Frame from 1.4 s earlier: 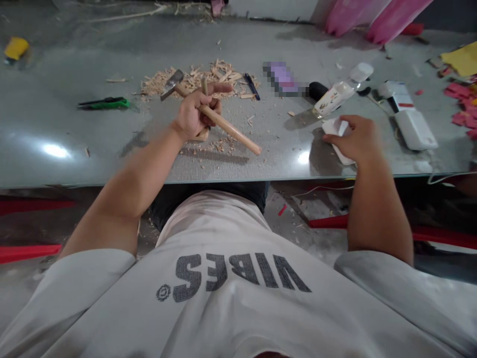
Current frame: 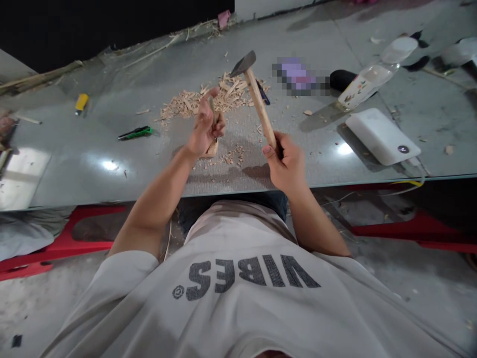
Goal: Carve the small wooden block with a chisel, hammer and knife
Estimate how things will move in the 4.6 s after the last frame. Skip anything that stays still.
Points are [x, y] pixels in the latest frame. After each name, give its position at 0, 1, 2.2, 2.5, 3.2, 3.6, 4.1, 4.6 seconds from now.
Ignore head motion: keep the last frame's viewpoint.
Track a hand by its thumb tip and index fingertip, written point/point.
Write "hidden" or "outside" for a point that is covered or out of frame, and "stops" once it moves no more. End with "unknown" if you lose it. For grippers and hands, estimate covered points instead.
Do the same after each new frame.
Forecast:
wooden-handled hammer: [259, 107] [270, 105] [258, 111] [250, 109] [251, 103] [252, 110] [258, 105] [258, 110]
left hand: [205, 97]/[217, 93] [221, 125]/[212, 83] [227, 122]/[224, 86] [228, 118]/[223, 87] [230, 113]/[223, 82] [231, 124]/[222, 86] [222, 122]/[216, 81] unknown
right hand: [262, 145]/[259, 138] [267, 143]/[265, 136] [274, 138]/[270, 149] [271, 131]/[271, 145] [274, 132]/[267, 142] [272, 140]/[266, 144] [274, 134]/[269, 138] [274, 137]/[269, 142]

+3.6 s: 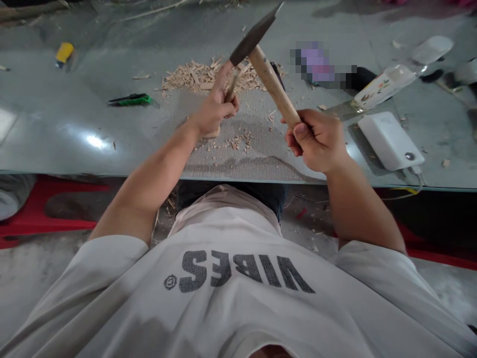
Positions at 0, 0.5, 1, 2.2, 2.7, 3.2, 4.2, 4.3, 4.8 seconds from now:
wooden-handled hammer: [274, 87] [279, 83] [279, 89] [297, 65] hidden [327, 96] [270, 74] [276, 69] [277, 63]
slim chisel: [230, 92] [226, 87] hidden [205, 67] [210, 74] [218, 79] [227, 91] stops
left hand: [240, 107]/[236, 61] [230, 103]/[230, 55] unknown
right hand: [292, 124]/[278, 131] [293, 118]/[282, 125] [293, 122]/[281, 130] [299, 110]/[294, 113] unknown

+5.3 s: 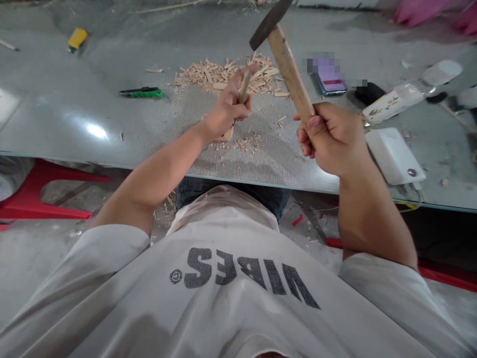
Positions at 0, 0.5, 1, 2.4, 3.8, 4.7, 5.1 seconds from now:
wooden-handled hammer: [291, 76] [291, 77] [288, 83] [311, 51] [295, 52] [329, 46] [292, 60]
left hand: [248, 114]/[271, 69] [247, 109]/[263, 65] [248, 110]/[267, 65] [243, 104]/[250, 69] [241, 101]/[246, 72] [244, 100]/[253, 77] [242, 99]/[254, 75]
right hand: [303, 112]/[293, 126] [302, 112]/[292, 126] [299, 117]/[288, 132] [310, 90]/[312, 111] [295, 86]/[305, 110] [300, 63]/[310, 97] [284, 88]/[304, 109]

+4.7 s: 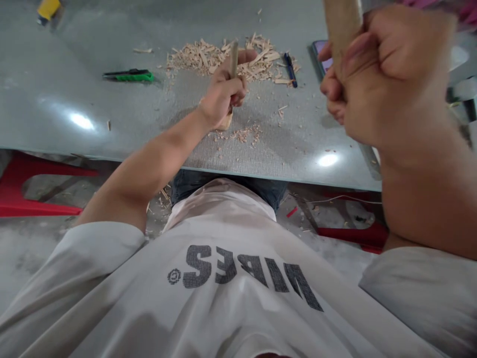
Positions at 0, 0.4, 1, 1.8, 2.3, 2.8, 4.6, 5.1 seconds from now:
wooden-handled hammer: [343, 20] [299, 37] [296, 35] [317, 14] [375, 5] outside hidden hidden
left hand: [242, 86]/[253, 61] [241, 86]/[253, 58] [242, 93]/[252, 60] [238, 85]/[261, 31] [238, 73]/[250, 27] [234, 57]/[245, 32] [227, 71]/[248, 46] [229, 72]/[249, 49]
right hand: [309, 40]/[316, 82] [290, 71]/[309, 95] [293, 66]/[311, 94] [323, 49]/[302, 69] [369, 20]/[342, 49] outside/[361, 38] unknown

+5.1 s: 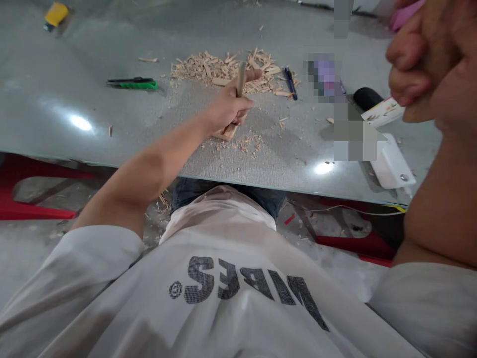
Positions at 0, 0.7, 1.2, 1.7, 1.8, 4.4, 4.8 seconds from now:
wooden-handled hammer: hidden [393, 37] [391, 40] [368, 38] [360, 36] hidden [297, 52]
slim chisel: [240, 87] [238, 92] [238, 92] [238, 92] [238, 92] [239, 77] [253, 90]
small carved wooden block: [226, 130] [226, 130] [226, 130] [226, 130] [226, 130] [236, 129] [234, 132]
left hand: [233, 83]/[253, 61] [202, 35]/outside [188, 24]/outside [217, 51]/[233, 11] [227, 58]/[243, 19] [258, 64]/[258, 82] [268, 94]/[270, 104]

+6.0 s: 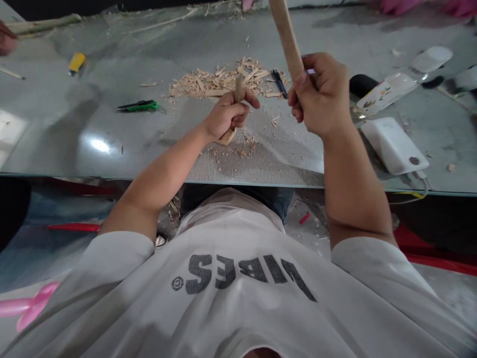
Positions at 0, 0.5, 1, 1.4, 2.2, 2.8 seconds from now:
wooden-handled hammer: [289, 45] [261, 81] [253, 69] [282, 57] [342, 5] [365, 15]
slim chisel: [237, 96] [233, 96] [243, 98] [242, 97] [215, 75] [229, 83]
left hand: [253, 105]/[251, 108] [252, 95]/[246, 107] [255, 104]/[254, 109] [252, 107]/[250, 107] [234, 71]/[232, 79] [226, 108]/[234, 93]
right hand: [283, 69]/[291, 74] [272, 101]/[283, 107] [257, 99]/[267, 109] [286, 83]/[294, 100] [326, 51]/[320, 81] [358, 31]/[332, 66]

